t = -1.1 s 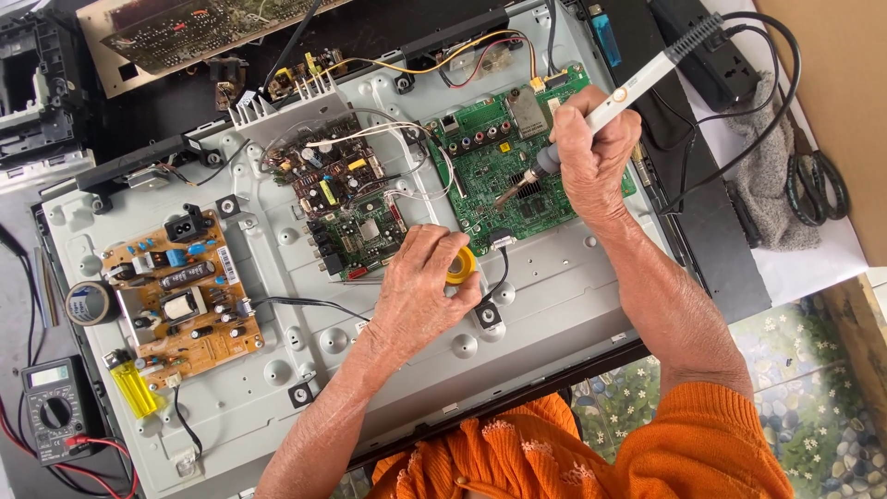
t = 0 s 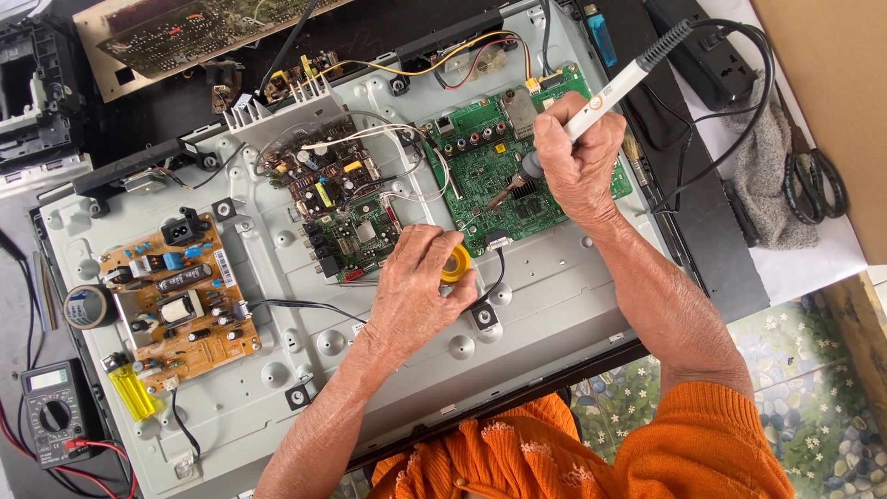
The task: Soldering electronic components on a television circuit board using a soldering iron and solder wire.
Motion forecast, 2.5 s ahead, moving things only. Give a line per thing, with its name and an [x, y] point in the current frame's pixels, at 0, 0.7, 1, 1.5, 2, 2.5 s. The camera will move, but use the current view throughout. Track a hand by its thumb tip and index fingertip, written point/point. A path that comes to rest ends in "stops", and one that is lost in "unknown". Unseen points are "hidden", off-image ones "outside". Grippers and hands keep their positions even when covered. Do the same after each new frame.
white and grey soldering iron: [593, 107] [594, 105] [594, 106] [591, 105] [645, 109] [754, 138]
yellow solder wire spool: [455, 262] [451, 256] [451, 258] [452, 258] [457, 261] [519, 245]
left hand: [465, 270]/[458, 236] [463, 266]/[452, 227] [464, 268]/[452, 232] [466, 266]/[456, 232] [469, 266]/[462, 235] [533, 253]/[527, 221]
right hand: [544, 113]/[544, 141] [543, 114]/[545, 140] [542, 115]/[547, 142] [540, 115]/[548, 141] [616, 93]/[596, 120] [671, 151]/[675, 118]

